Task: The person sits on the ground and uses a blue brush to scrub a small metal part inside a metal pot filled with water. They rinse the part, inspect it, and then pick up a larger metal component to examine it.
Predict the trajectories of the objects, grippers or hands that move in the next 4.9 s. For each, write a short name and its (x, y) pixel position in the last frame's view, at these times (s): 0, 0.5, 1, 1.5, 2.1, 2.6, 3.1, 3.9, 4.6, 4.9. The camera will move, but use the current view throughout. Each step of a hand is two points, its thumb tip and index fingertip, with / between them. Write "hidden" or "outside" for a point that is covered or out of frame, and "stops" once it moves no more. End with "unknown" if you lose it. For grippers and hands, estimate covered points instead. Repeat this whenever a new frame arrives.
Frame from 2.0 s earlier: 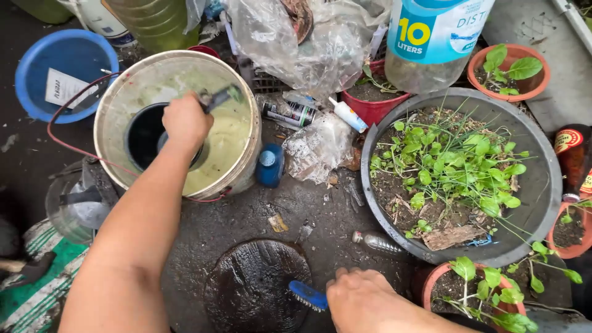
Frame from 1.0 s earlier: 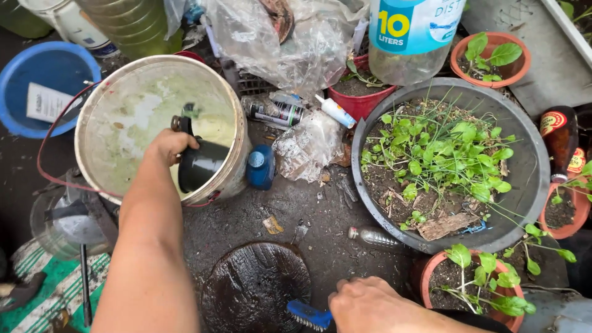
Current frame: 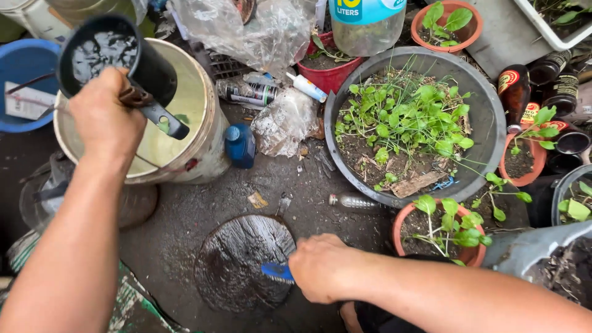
black long-handled pot: (116, 63) (216, 267) (248, 283) (252, 281) stops
blue scrub brush: (278, 272) (312, 263) (301, 248) (300, 257) (262, 266) (279, 284) (275, 245) (247, 268) (240, 259) (240, 259)
small metal part: (135, 95) (235, 300) (283, 304) (253, 287) (215, 265) (226, 266) (218, 263) (229, 261) (226, 266) (224, 268)
left hand: (128, 108)/(130, 87) (230, 281)/(230, 289) (274, 291)/(276, 295) (268, 255)/(264, 260) (215, 276)/(210, 267) (230, 279)/(228, 266) (224, 281)/(212, 262) (230, 274)/(235, 262) (235, 276)/(239, 267) (230, 283)/(238, 269)
right hand: (315, 281)/(310, 272) (333, 256)/(337, 247) (322, 251)/(329, 240) (319, 253)/(314, 242) (273, 262)/(276, 254) (263, 297)/(269, 263) (286, 253)/(287, 240) (265, 274)/(285, 283) (253, 262)/(277, 272) (255, 263)/(280, 269)

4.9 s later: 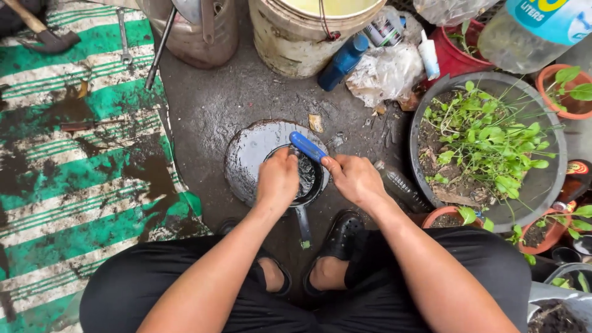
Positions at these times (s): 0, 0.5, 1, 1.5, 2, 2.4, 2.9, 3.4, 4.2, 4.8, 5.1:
blue scrub brush: (310, 148) (304, 143) (308, 147) (331, 139) (341, 161) (315, 145) (312, 142) (321, 151) (326, 155) (320, 151) (304, 139)
small metal part: (289, 147) (289, 147) (298, 155) (306, 161) (318, 153) (314, 150) (309, 147) (304, 144) (306, 142) hidden hidden
left hand: (296, 160)/(299, 156) (291, 153)/(290, 147) (288, 158)/(292, 151) (302, 167)/(303, 169) (314, 160)/(314, 167) (306, 151)/(309, 159) stops
right hand: (325, 159)/(335, 179) (319, 153)/(328, 175) (321, 156)/(332, 178) (342, 153)/(345, 169) (350, 187)/(351, 171) (325, 164)/(324, 155) (323, 159)/(322, 152) (337, 165)/(335, 160) (339, 168)/(340, 163) (333, 164)/(335, 162) (317, 152)/(323, 151)

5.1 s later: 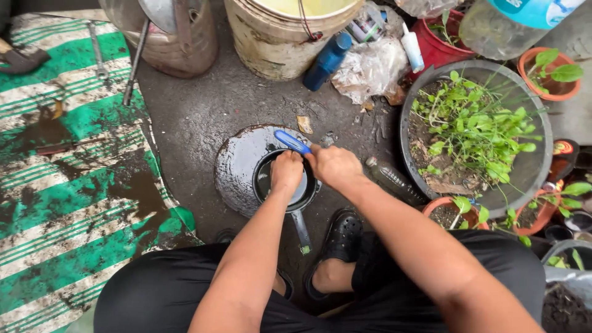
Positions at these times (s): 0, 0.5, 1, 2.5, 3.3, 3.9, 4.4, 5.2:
blue scrub brush: (294, 143) (312, 154) (316, 153) (297, 141) (287, 138) (317, 154) (309, 149) (309, 141)
right hand: (309, 155)/(314, 154) (326, 165)/(337, 168) (331, 164)/(341, 166) (311, 149)/(323, 155) (300, 145)/(312, 149) (330, 160)/(343, 166) (320, 155)/(335, 161) (323, 148)/(335, 155)

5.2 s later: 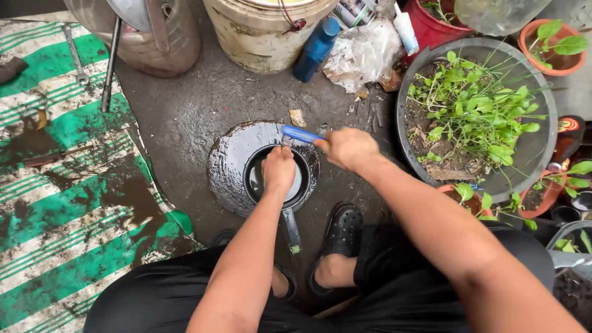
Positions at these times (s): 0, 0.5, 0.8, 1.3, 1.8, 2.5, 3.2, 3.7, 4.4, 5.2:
blue scrub brush: (302, 135) (297, 131) (312, 138) (377, 130) (361, 139) (344, 138) (316, 155) (301, 142) (301, 141) (284, 137)
left hand: (283, 149)/(290, 157) (285, 149)/(291, 157) (283, 149)/(290, 156) (285, 149)/(292, 156) (272, 182)/(271, 187) (285, 164)/(279, 154) (291, 153)/(298, 161) (287, 150)/(294, 158) stops
right hand: (317, 142)/(330, 148) (310, 138)/(323, 147) (323, 143)/(339, 151) (391, 139)/(404, 148) (384, 152)/(390, 161) (364, 151)/(367, 151) (339, 164)/(336, 159) (318, 148)/(328, 155) (317, 145)/(332, 154) (300, 141)/(316, 154)

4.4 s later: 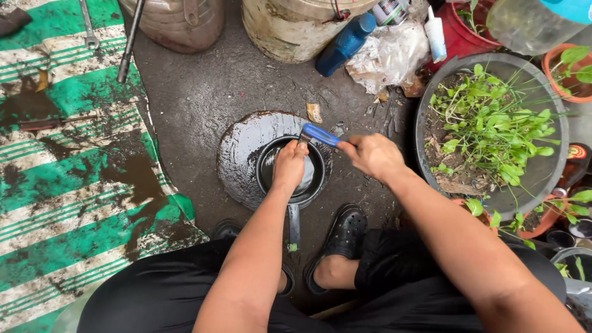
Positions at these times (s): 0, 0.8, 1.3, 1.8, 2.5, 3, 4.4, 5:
blue scrub brush: (322, 136) (306, 130) (325, 130) (341, 133) (297, 111) (318, 117) (311, 128) (308, 121)
right hand: (339, 143)/(352, 154) (322, 136)/(336, 151) (342, 135)/(357, 149) (355, 143)/(370, 155) (314, 124)/(328, 137) (327, 140)/(334, 134) (326, 141)/(323, 143) (324, 141)/(315, 137)

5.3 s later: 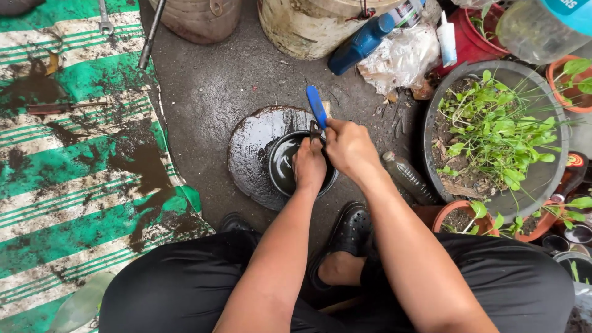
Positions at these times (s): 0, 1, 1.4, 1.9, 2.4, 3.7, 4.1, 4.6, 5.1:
blue scrub brush: (317, 108) (371, 151) (323, 163) (322, 172) (356, 147) (321, 118) (320, 122) (319, 120) (331, 130)
small metal part: (315, 131) (312, 146) (309, 144) (306, 140) (318, 134) (319, 136) (314, 138) (319, 139) (320, 139)
left hand: (313, 140)/(318, 148) (311, 150)/(309, 156) (292, 167)/(289, 171) (296, 145)/(296, 144) (318, 145)/(319, 152) (318, 145)/(322, 154) (314, 144)/(319, 153) (317, 147)/(322, 154) (318, 148)/(322, 157)
right hand: (328, 133)/(321, 127) (387, 168)/(385, 156) (333, 183)/(333, 174) (338, 185)/(334, 179) (370, 175)/(365, 159) (340, 149)/(333, 133) (339, 152)/(331, 136) (340, 152)/(331, 135) (354, 161)/(344, 142)

